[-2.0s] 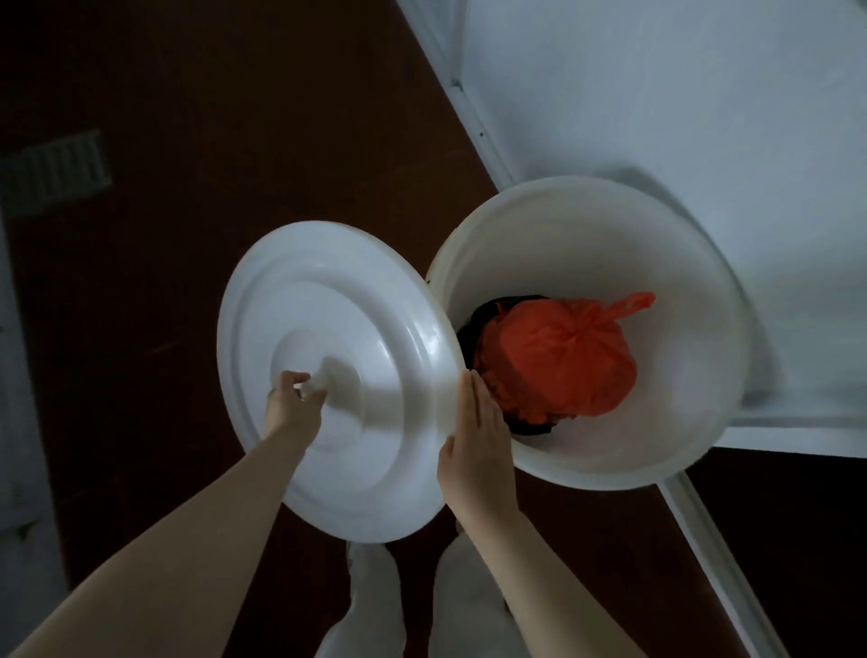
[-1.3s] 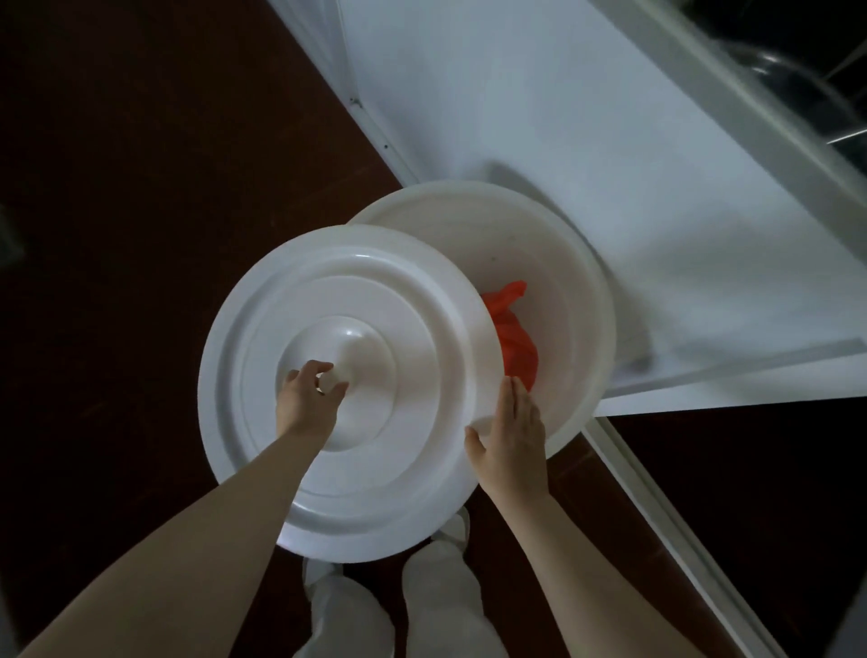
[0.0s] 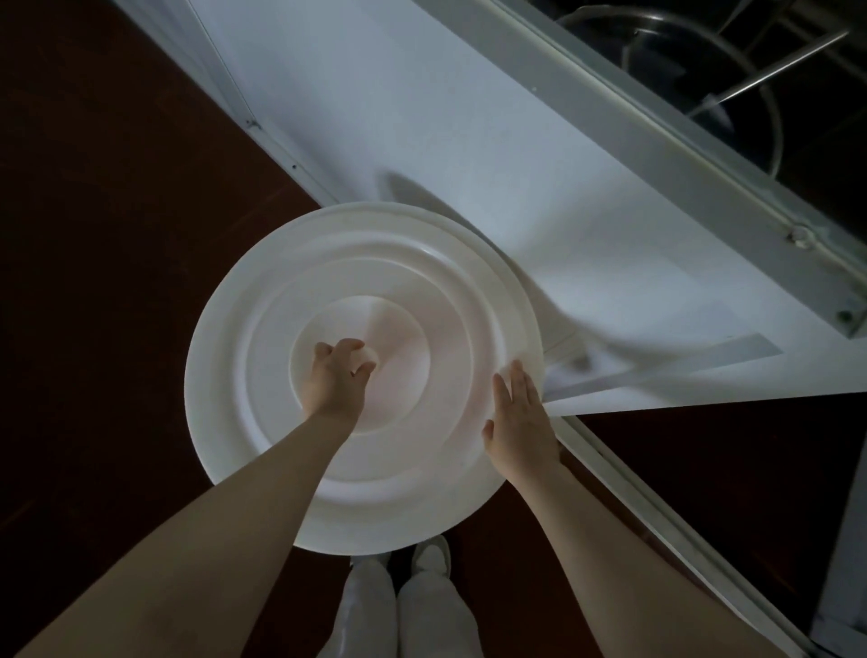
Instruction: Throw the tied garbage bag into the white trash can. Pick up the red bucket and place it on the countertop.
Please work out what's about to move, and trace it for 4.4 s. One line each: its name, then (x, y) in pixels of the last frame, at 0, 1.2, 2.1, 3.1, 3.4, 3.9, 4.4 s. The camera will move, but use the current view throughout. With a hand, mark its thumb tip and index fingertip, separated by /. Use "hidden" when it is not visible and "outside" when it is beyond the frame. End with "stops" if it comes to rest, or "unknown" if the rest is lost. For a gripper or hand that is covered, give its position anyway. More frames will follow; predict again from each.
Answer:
white round trash can lid: (363, 376) (343, 398) (343, 398) hidden hidden hidden hidden
left hand: (366, 363)/(359, 345) (410, 379)/(411, 326) outside unknown
right hand: (486, 414)/(500, 367) (469, 408)/(533, 361) outside unknown

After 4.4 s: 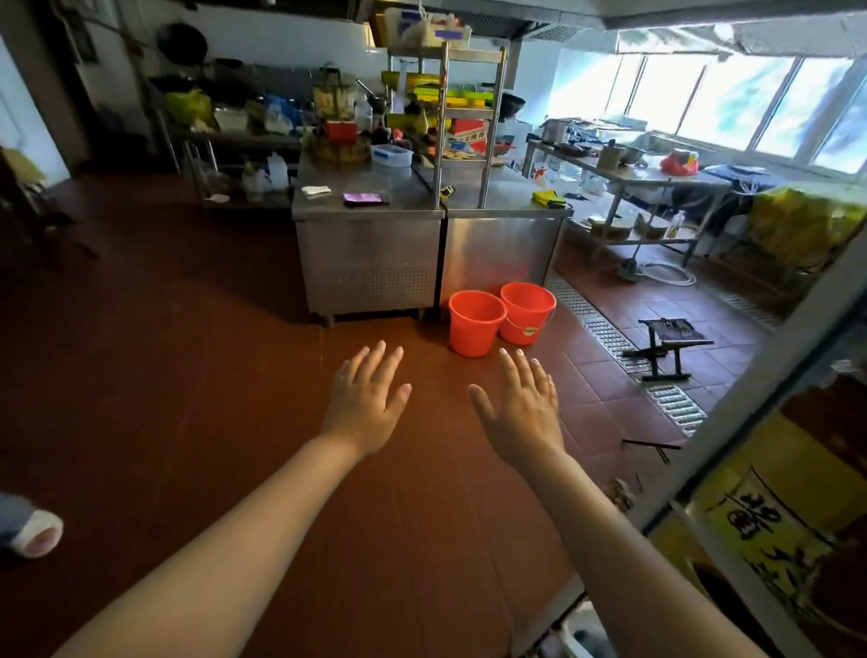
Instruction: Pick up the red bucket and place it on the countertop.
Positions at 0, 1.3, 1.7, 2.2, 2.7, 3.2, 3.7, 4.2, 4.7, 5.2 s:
left hand: (407, 382)/(398, 345) (494, 229)/(489, 228) (513, 224)/(510, 216) (526, 216)/(522, 211) (545, 211)/(535, 213) (540, 219)/(529, 224) (530, 245)/(520, 243) (527, 277)/(516, 273) (516, 298)/(504, 294) (517, 298)/(504, 293)
right hand: (475, 383)/(507, 346) (522, 226)/(537, 227) (542, 219)/(556, 221) (550, 216)/(564, 214) (568, 211)/(575, 212) (563, 220)/(568, 220) (557, 239)/(558, 236) (552, 269)/(550, 264) (548, 291)/(545, 285) (546, 293)/(546, 289)

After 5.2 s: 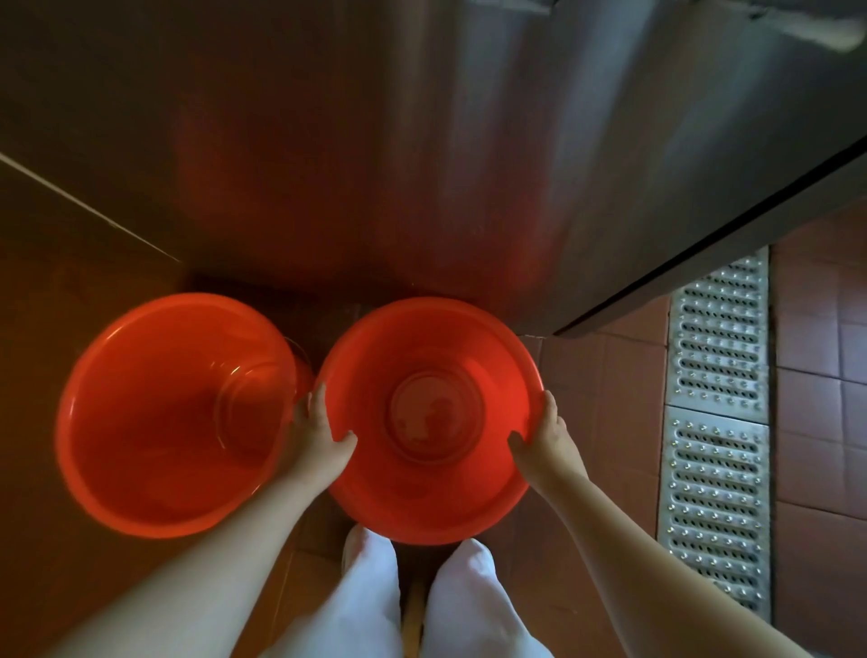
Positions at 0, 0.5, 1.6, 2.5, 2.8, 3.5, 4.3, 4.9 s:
red plastic bucket with wire handle: (431, 419) (438, 430) outside hidden hidden hidden hidden hidden
left hand: (353, 428)/(320, 376) (315, 441)/(280, 374) unknown
right hand: (514, 433)/(546, 390) (555, 458)/(600, 398) unknown

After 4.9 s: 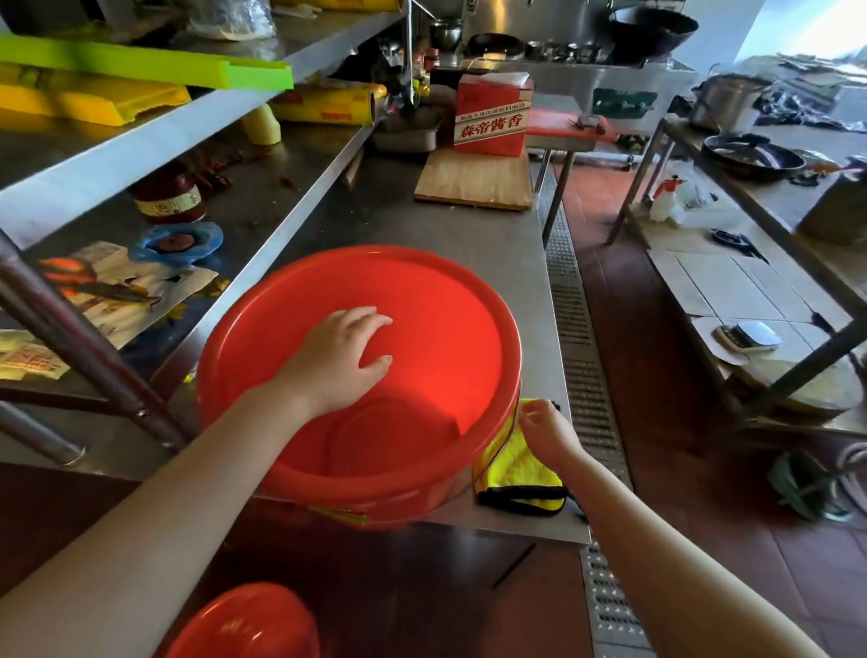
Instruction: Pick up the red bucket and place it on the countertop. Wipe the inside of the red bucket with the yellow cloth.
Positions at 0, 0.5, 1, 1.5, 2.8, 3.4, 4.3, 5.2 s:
red plastic bucket with wire handle: (366, 387) (366, 387) (366, 387) (366, 387) (366, 387) (375, 388) (422, 378) (444, 386)
yellow cloth with black trim: (520, 471) (514, 463) (515, 461) (529, 470) (520, 276) (405, 316) (429, 348) (433, 377)
left hand: (389, 354)/(389, 315) (394, 364)/(390, 337) (386, 362)/(384, 339) (397, 357)/(402, 328) (354, 336)/(364, 304) (257, 338)/(255, 287) (284, 308)/(309, 248) (325, 303)/(351, 226)
right hand: (523, 417)/(519, 417) (522, 446)/(514, 440) (523, 445)/(514, 439) (551, 441)/(540, 436) (555, 256)/(558, 242) (405, 283)/(410, 274) (437, 320)/(442, 311) (446, 354)/(459, 343)

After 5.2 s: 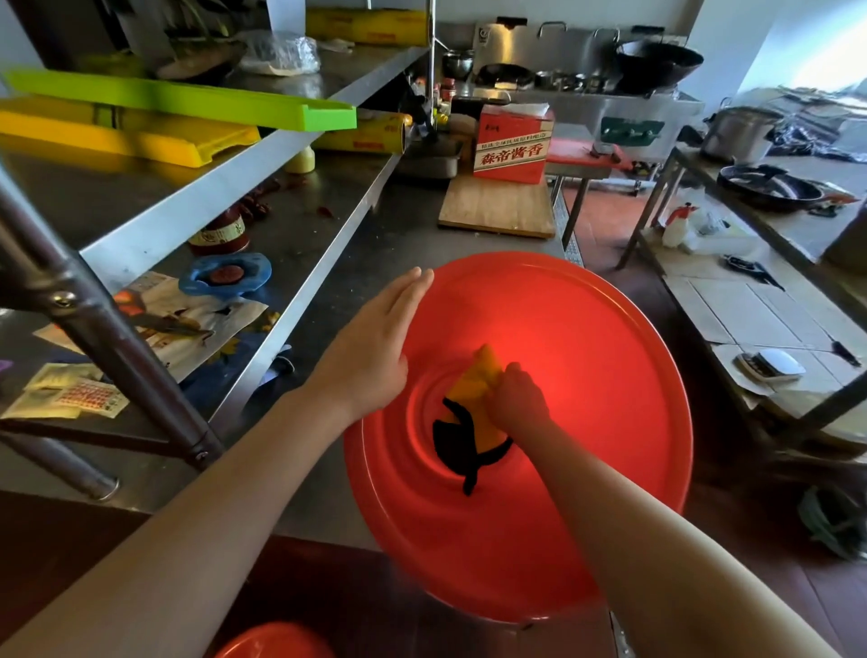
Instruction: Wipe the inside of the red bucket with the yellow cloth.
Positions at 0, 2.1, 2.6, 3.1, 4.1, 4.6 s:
red plastic bucket with wire handle: (512, 431) (527, 428) (536, 431) (545, 432) (565, 432) (568, 430)
yellow cloth with black trim: (474, 411) (473, 457) (513, 456) (542, 420) (515, 374) (506, 395)
left hand: (393, 345)/(426, 269) (412, 337)/(463, 263) (420, 338)/(470, 265) (428, 341)/(477, 268) (451, 334)/(508, 269) (455, 335)/(510, 266)
right hand: (495, 391)/(507, 379) (469, 486)/(439, 468) (501, 494)/(493, 473) (511, 462)/(504, 425) (499, 384)/(494, 355) (476, 400)/(472, 386)

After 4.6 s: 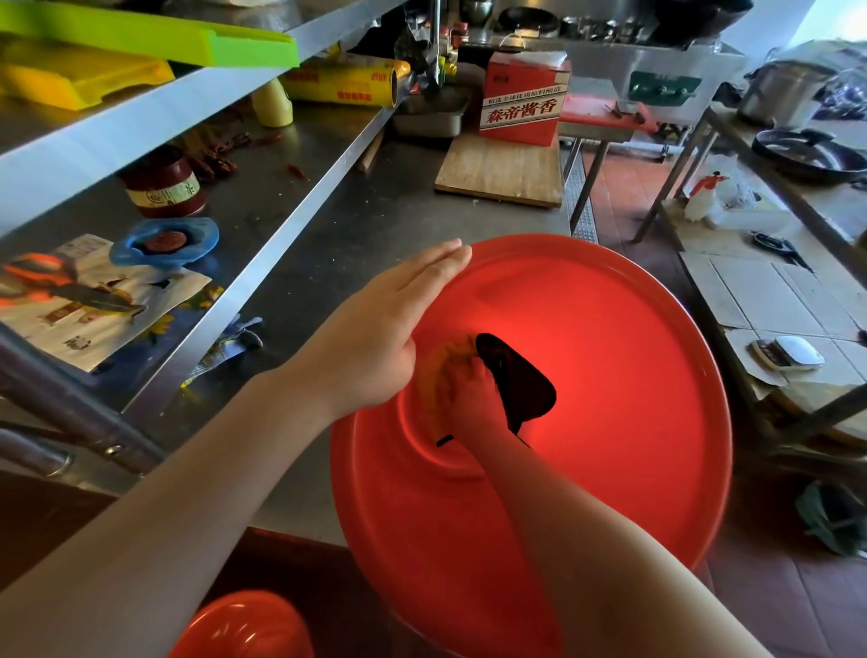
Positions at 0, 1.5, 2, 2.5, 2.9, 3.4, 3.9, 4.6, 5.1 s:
red plastic bucket with wire handle: (526, 441) (531, 459) (522, 446) (518, 435) (521, 435) (507, 416) (492, 392) (480, 380) (480, 392)
yellow cloth with black trim: (481, 384) (493, 402) (485, 439) (471, 461) (458, 481) (474, 514) (483, 499) (454, 472) (501, 487)
left hand: (395, 326)/(462, 246) (403, 338)/(480, 259) (395, 325)/(461, 244) (394, 316)/(455, 237) (388, 316)/(445, 239) (377, 310)/(421, 238) (369, 303)/(404, 232) (365, 298)/(384, 231) (382, 247)/(350, 257)
right hand: (446, 389)/(445, 372) (465, 422)/(460, 378) (466, 456)/(465, 416) unknown

